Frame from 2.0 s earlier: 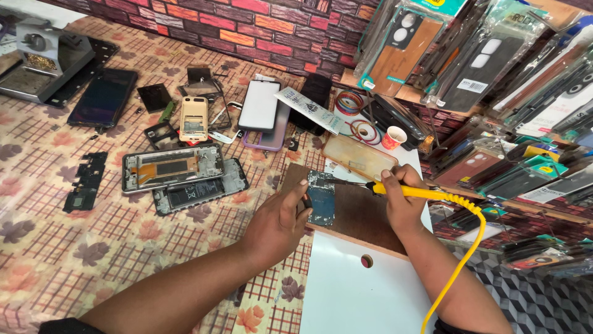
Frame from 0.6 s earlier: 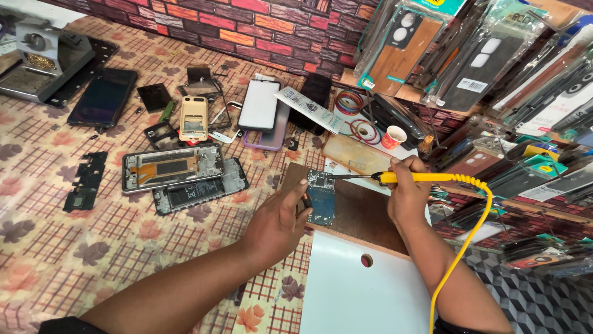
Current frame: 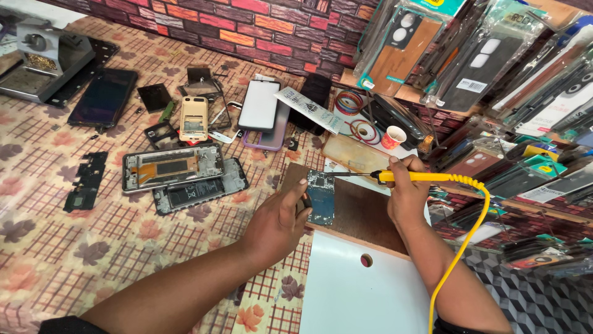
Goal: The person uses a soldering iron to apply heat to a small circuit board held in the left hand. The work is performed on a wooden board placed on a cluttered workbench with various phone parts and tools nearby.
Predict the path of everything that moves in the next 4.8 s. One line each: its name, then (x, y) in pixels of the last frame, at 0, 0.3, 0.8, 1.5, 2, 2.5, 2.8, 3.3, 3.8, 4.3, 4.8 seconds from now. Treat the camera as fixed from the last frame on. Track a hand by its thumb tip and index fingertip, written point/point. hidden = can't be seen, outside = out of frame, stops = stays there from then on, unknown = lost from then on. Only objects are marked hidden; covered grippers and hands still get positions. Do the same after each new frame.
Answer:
yellow soldering iron: (389, 176) (388, 176) (374, 192) (391, 173) (386, 174) (380, 181) (383, 178) (383, 177) (382, 178) (366, 194) (389, 174)
right hand: (394, 161)/(398, 174) (393, 161)/(397, 175) (376, 180)/(387, 192) (396, 157)/(401, 172) (391, 159)/(395, 173) (383, 167)/(391, 182) (390, 162)/(391, 176) (390, 161)/(392, 175) (387, 162)/(391, 177) (365, 186)/(381, 196) (396, 158)/(400, 174)

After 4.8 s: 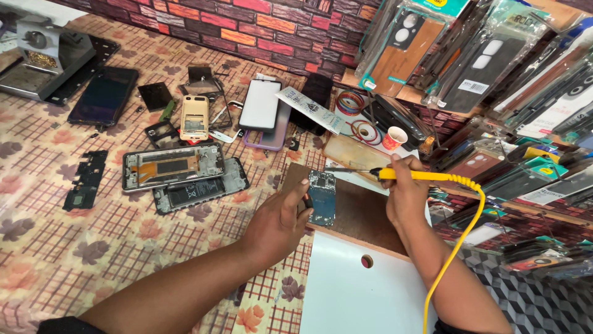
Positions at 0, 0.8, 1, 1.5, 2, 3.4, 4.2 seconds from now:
yellow soldering iron: (389, 173) (380, 179) (374, 184) (378, 182) (384, 175) (382, 175) (375, 181)
right hand: (397, 157)/(400, 173) (384, 164)/(387, 176) (377, 170)/(386, 183) (384, 166)/(387, 180) (389, 158)/(393, 173) (391, 157)/(392, 172) (381, 166)/(384, 179)

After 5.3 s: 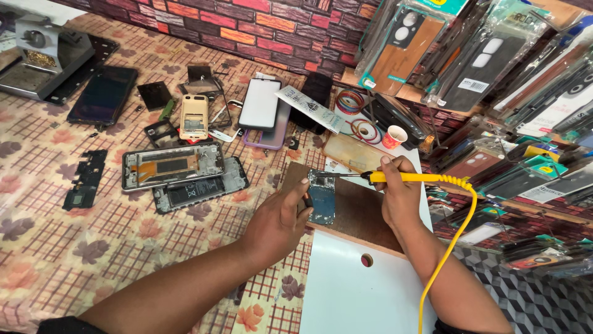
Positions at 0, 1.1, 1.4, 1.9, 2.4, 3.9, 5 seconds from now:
yellow soldering iron: (380, 177) (370, 186) (360, 197) (384, 173) (377, 180) (384, 177) (368, 188)
right hand: (386, 159)/(387, 174) (373, 172)/(379, 185) (359, 190)/(373, 198) (394, 157)/(395, 171) (382, 164)/(385, 177) (391, 161)/(395, 176) (371, 176)/(378, 187)

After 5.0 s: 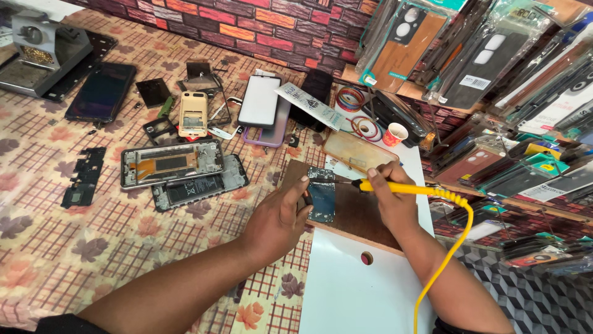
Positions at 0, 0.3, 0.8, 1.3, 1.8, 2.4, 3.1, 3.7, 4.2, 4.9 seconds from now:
yellow soldering iron: (369, 186) (359, 199) (383, 177) (378, 181) (367, 192) (387, 178) (379, 180) (378, 181) (369, 194) (381, 180)
right hand: (372, 174)/(379, 184) (358, 193)/(373, 201) (390, 160)/(393, 173) (383, 164)/(388, 176) (368, 180)/(381, 190) (392, 162)/(398, 176) (383, 163)/(390, 177) (382, 164)/(389, 177) (370, 183)/(383, 192) (386, 164)/(392, 178)

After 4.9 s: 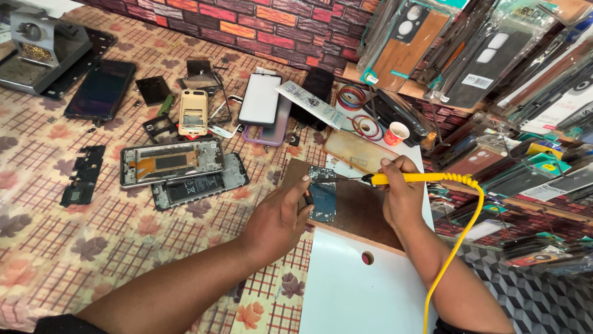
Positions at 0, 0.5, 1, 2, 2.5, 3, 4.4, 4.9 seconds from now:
yellow soldering iron: (382, 179) (379, 181) (379, 184) (370, 191) (389, 183) (382, 181) stops
right hand: (386, 162)/(393, 176) (383, 164)/(391, 178) (384, 168)/(391, 180) (372, 179)/(384, 191) (396, 166)/(402, 181) (387, 164)/(393, 178) stops

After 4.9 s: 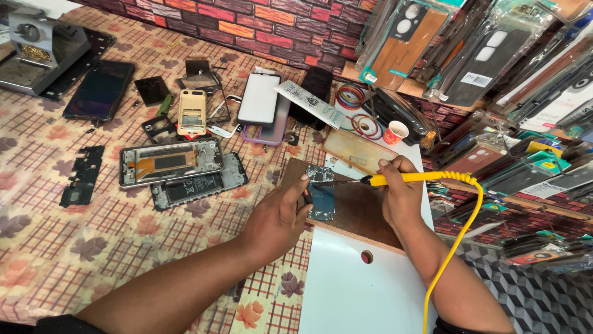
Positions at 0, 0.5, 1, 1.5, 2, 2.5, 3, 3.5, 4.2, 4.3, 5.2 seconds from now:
yellow soldering iron: (380, 180) (385, 178) (385, 178) (384, 178) (375, 189) (390, 173) (388, 175) (383, 182) (391, 178) (391, 178) (390, 183)
right hand: (384, 163)/(391, 176) (390, 161)/(395, 174) (389, 161)/(393, 173) (387, 161)/(393, 175) (380, 173)/(391, 188) (395, 157)/(401, 171) (392, 158)/(397, 172) (386, 166)/(394, 182) (397, 162)/(408, 181) (396, 161)/(407, 180) (395, 167)/(403, 184)

